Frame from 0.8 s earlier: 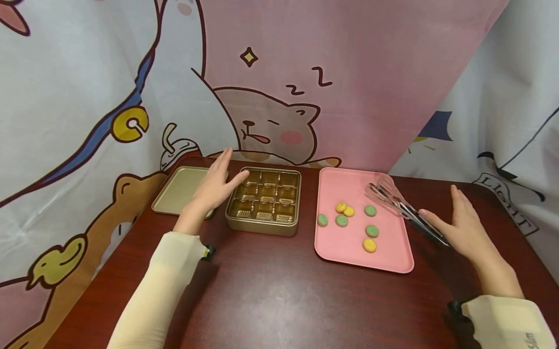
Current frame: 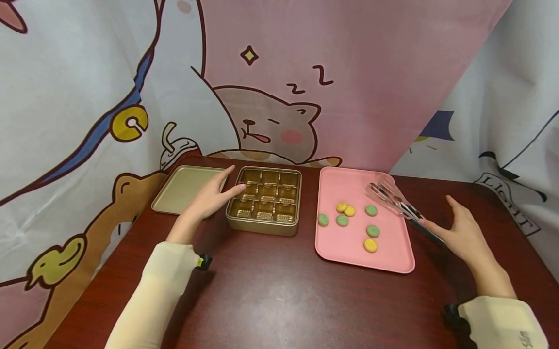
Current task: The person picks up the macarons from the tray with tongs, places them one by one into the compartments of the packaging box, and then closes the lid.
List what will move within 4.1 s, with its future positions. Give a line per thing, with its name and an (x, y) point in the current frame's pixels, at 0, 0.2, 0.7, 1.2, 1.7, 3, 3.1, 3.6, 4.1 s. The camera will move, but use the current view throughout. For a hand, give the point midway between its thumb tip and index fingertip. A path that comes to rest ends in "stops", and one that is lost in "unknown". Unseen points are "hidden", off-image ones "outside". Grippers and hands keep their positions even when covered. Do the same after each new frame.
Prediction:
left hand: (244, 175) (244, 178) (244, 190) (242, 196) (240, 201) stops
right hand: (444, 207) (443, 207) (442, 209) (440, 210) (439, 211) (424, 217) stops

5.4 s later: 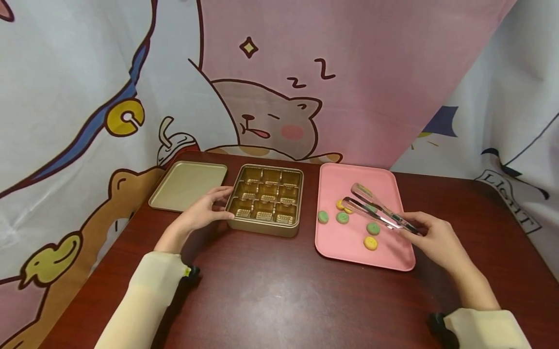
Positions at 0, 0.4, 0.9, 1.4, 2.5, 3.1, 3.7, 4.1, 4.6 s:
metal tongs: (383, 211) (376, 216) (370, 220) (366, 222) (360, 223) (357, 223) (358, 223) stops
green macaron: (322, 217) (322, 217) (322, 217) (322, 217) (322, 217) (322, 217) (327, 214) (331, 211) (329, 208)
right hand: (407, 224) (398, 229) (391, 232) (385, 233) (380, 234) (378, 230) (380, 231) stops

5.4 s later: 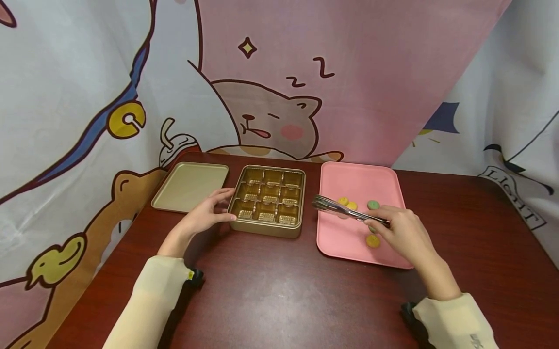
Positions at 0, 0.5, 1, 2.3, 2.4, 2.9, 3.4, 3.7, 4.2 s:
metal tongs: (349, 212) (336, 209) (321, 213) (344, 207) (347, 206) (355, 207) (364, 212) (368, 214) (372, 217)
green macaron: (318, 203) (303, 200) (289, 205) (289, 221) stops
right hand: (373, 220) (357, 217) (343, 218) (364, 216) (367, 215) (377, 215) (386, 220) (389, 223) (395, 226)

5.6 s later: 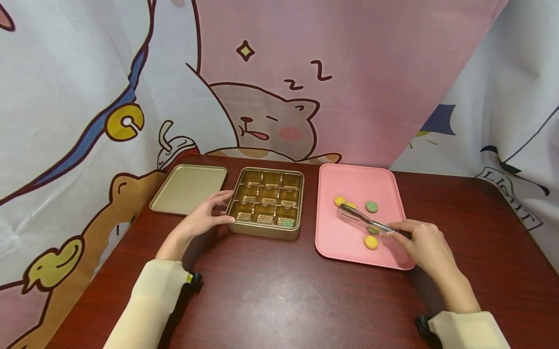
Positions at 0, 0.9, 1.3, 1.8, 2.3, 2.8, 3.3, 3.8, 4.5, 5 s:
metal tongs: (372, 222) (368, 218) (360, 216) (349, 214) (334, 212) (310, 212) (297, 213) (301, 208) (341, 191) (367, 198)
green macaron: (342, 213) (338, 205) (330, 204) (318, 202) (304, 201) (280, 204) (268, 206) (264, 221) stops
right hand: (396, 231) (390, 226) (382, 225) (370, 222) (355, 219) (331, 218) (318, 218) (321, 215) (359, 203) (390, 209)

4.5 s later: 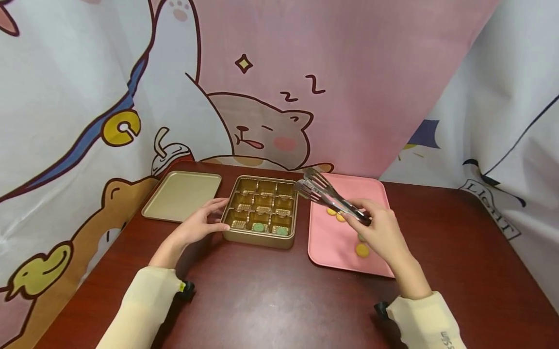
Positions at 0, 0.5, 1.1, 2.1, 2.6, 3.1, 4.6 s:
metal tongs: (334, 199) (359, 205) (369, 213) (374, 229) (374, 228) (375, 230) (359, 224)
yellow macaron: (341, 216) (341, 216) (341, 216) (341, 216) (343, 215) (346, 216) (330, 210)
right hand: (351, 210) (380, 217) (392, 224) (398, 238) (398, 239) (397, 239) (382, 235)

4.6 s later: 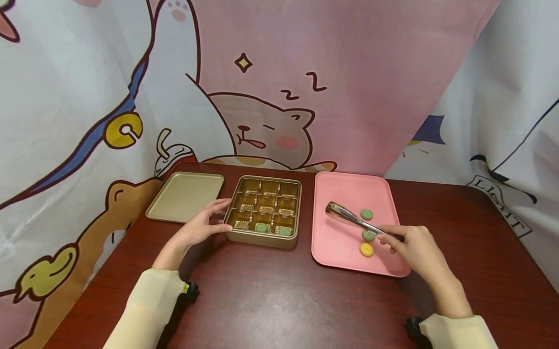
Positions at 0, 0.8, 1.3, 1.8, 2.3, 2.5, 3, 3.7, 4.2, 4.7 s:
metal tongs: (362, 223) (333, 219) (304, 221) (279, 222) (275, 219) (281, 217) (296, 213) (321, 208) (340, 206) (350, 206)
yellow macaron: (333, 209) (302, 207) (273, 211) (249, 214) (245, 227) stops
right hand: (386, 234) (353, 229) (325, 229) (301, 228) (296, 226) (301, 224) (316, 221) (341, 216) (358, 216) (369, 216)

